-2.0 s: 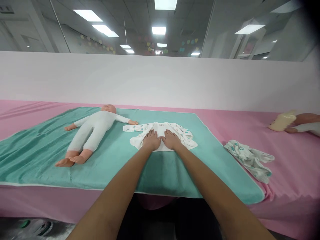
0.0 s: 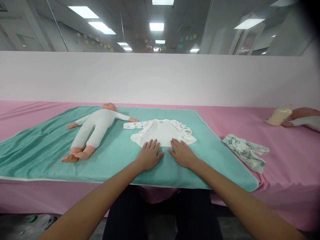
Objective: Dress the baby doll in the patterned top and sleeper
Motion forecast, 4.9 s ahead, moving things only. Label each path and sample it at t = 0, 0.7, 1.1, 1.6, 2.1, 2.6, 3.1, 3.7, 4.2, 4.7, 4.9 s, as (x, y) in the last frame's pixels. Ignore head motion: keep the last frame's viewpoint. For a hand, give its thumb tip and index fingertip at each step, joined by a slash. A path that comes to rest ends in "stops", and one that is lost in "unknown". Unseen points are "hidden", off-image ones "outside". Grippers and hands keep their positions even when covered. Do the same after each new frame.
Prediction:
right hand: (169, 149)/(170, 141) (178, 150)/(176, 144) (180, 149)/(179, 147) (179, 146)/(177, 142) (181, 144)/(180, 146) (180, 146)/(178, 147) (165, 147)/(162, 139) unknown

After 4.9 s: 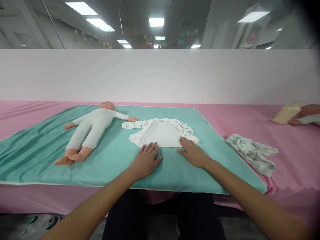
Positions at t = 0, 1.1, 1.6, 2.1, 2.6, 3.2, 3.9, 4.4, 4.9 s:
baby doll with white cloth body: (96, 121) (93, 122) (96, 119) (148, 126) (173, 131) (167, 130) (169, 132) (174, 136) (174, 135)
white patterned baby top: (162, 132) (162, 132) (162, 132) (162, 132) (162, 132) (152, 140) (157, 139) (159, 136) (153, 135)
right hand: (179, 151)/(179, 140) (107, 118)/(109, 119) (106, 114)/(108, 112) (160, 120)/(152, 120) (185, 129)/(176, 128) (180, 120)/(180, 120) (150, 127)/(155, 123) (153, 120)/(159, 119) (152, 122)/(157, 120)

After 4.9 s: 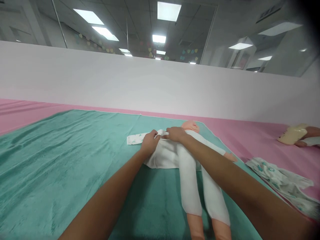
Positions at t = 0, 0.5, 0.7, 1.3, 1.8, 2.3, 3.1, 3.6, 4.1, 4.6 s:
baby doll with white cloth body: (193, 157) (194, 153) (194, 153) (189, 151) (175, 149) (175, 148) (175, 147) (174, 147) (172, 146) (171, 145)
white patterned baby top: (165, 154) (165, 152) (163, 152) (159, 151) (153, 149) (152, 147) (154, 147) (145, 148) (145, 141) (150, 142)
left hand: (159, 136)/(158, 138) (157, 135)/(156, 139) (158, 135)/(157, 139) (159, 135)/(158, 139) (157, 131)/(158, 135) (163, 135)/(163, 136) (164, 136)/(161, 129) (157, 137)/(160, 132) (156, 122)/(155, 127) (167, 118)/(166, 121)
right hand: (164, 137)/(168, 135) (202, 139)/(206, 146) (206, 144)/(209, 154) (197, 146)/(197, 141) (182, 144)/(180, 138) unknown

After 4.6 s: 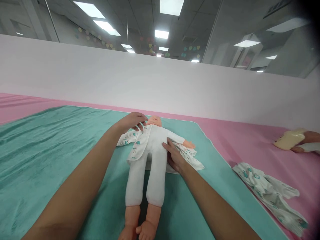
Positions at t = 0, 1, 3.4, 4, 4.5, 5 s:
baby doll with white cloth body: (153, 147) (146, 158) (147, 155) (144, 152) (151, 148) (157, 148)
white patterned baby top: (140, 141) (163, 157) (166, 150) (153, 145) (152, 141) (158, 140)
left hand: (149, 119)/(149, 121) (178, 138)/(179, 138) (171, 128)/(171, 130) (139, 127)/(140, 127) (141, 137)/(142, 136) (129, 140)/(129, 134)
right hand: (163, 143)/(163, 136) (166, 149)/(165, 144) (182, 150)/(174, 132) (166, 148)/(167, 153) (167, 143)/(164, 140) (172, 143)/(168, 144)

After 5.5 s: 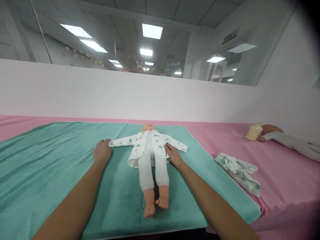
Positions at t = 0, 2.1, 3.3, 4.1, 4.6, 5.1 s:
white patterned sleeper pants: (239, 171) outside outside outside outside outside
right hand: (165, 146)/(163, 146) outside outside unknown

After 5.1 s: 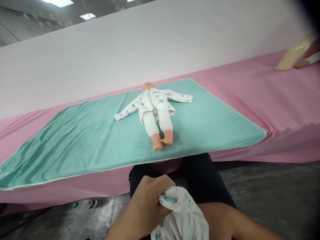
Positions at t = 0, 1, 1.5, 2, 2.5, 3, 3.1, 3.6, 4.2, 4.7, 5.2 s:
white patterned sleeper pants: (181, 215) (160, 154) (164, 146) (169, 134) (161, 124) (159, 125) (159, 126) (158, 124) (155, 124) (151, 121) (150, 121)
left hand: (169, 196)/(171, 199) (158, 136)/(162, 138) (165, 128)/(170, 122) (170, 118)/(171, 112) (158, 101)/(157, 103) (147, 103)/(150, 100) (147, 107)/(152, 104) (144, 94)/(145, 100) (139, 96)/(141, 92) (140, 97)/(142, 94) (144, 95)/(145, 101)

